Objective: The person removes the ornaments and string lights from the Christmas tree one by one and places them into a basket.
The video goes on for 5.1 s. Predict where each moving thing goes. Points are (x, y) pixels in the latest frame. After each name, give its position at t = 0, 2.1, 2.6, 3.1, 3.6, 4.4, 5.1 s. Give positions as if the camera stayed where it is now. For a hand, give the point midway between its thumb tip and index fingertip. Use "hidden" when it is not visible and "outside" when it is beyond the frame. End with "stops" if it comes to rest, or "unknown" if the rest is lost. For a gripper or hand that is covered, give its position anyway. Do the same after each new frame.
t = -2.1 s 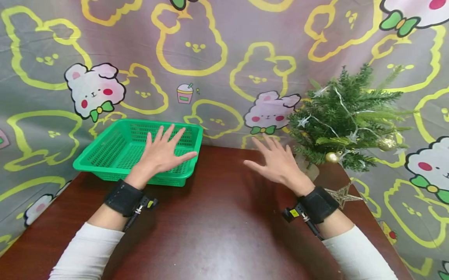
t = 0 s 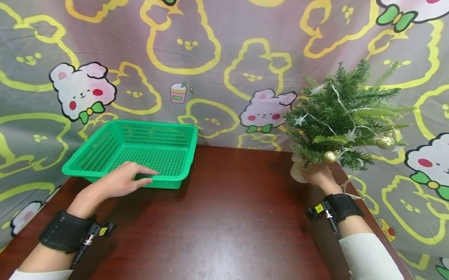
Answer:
small Christmas tree: (338, 120) hidden (300, 121) (287, 120) (273, 119) (253, 117) (251, 117)
small gold ball ornament: (330, 157) hidden (294, 164) (281, 164) (266, 163) (244, 162) (240, 162)
gold glitter star ornament: (347, 193) hidden (319, 199) (308, 198) (298, 198) (282, 196) (279, 197)

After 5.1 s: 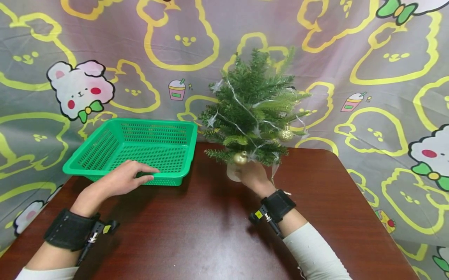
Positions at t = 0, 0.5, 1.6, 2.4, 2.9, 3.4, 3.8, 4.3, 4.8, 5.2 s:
left hand: (155, 177) (156, 177) (178, 156) (225, 152) (237, 152) (247, 153) (243, 151) (237, 146) (236, 145) (236, 143)
right hand: (238, 175) (238, 176) (235, 188) (320, 98) (308, 93) (300, 96) stops

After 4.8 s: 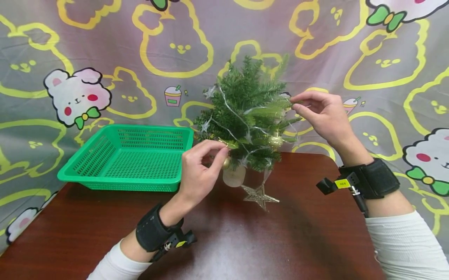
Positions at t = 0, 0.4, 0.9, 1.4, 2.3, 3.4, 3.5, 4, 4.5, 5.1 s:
small gold ball ornament: (226, 161) (226, 160) (224, 160) (224, 161) (227, 166) (205, 161) (204, 160) (186, 157) (159, 152) (147, 153)
left hand: (229, 150) (228, 148) (226, 147) (227, 148) (229, 153) (207, 147) (206, 147) (189, 145) (162, 141) (148, 143)

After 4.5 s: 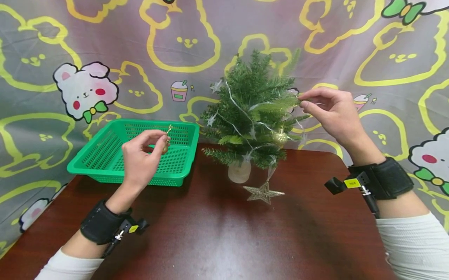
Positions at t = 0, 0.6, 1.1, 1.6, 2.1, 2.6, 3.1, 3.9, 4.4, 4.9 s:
small gold ball ornament: (165, 147) (152, 148) hidden hidden hidden hidden hidden hidden hidden hidden
left hand: (167, 136) (154, 138) (145, 136) (142, 142) (142, 149) (143, 155) (145, 161) (146, 171) (161, 157) (193, 171)

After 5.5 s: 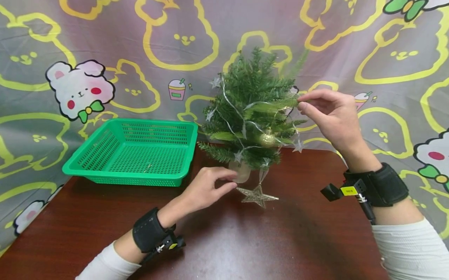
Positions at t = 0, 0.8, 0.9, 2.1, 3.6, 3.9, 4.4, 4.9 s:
gold glitter star ornament: (257, 196) (257, 196) (257, 196) (257, 201) (263, 203) (265, 202) stops
left hand: (238, 181) (262, 180) (263, 182) (262, 183) (264, 176) stops

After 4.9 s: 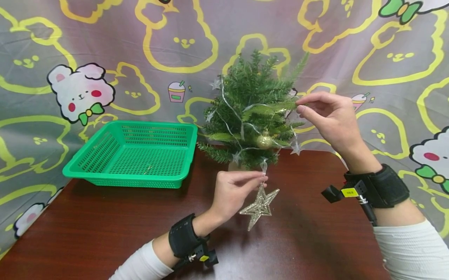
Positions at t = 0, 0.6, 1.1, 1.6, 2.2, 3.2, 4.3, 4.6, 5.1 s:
gold glitter star ornament: (260, 205) (259, 207) (259, 207) (258, 206) (252, 206) (221, 201) (191, 180) (185, 175) (178, 166)
left hand: (264, 177) (263, 179) (265, 182) (263, 180) (255, 179) (221, 172) (180, 150) (171, 146) (158, 141)

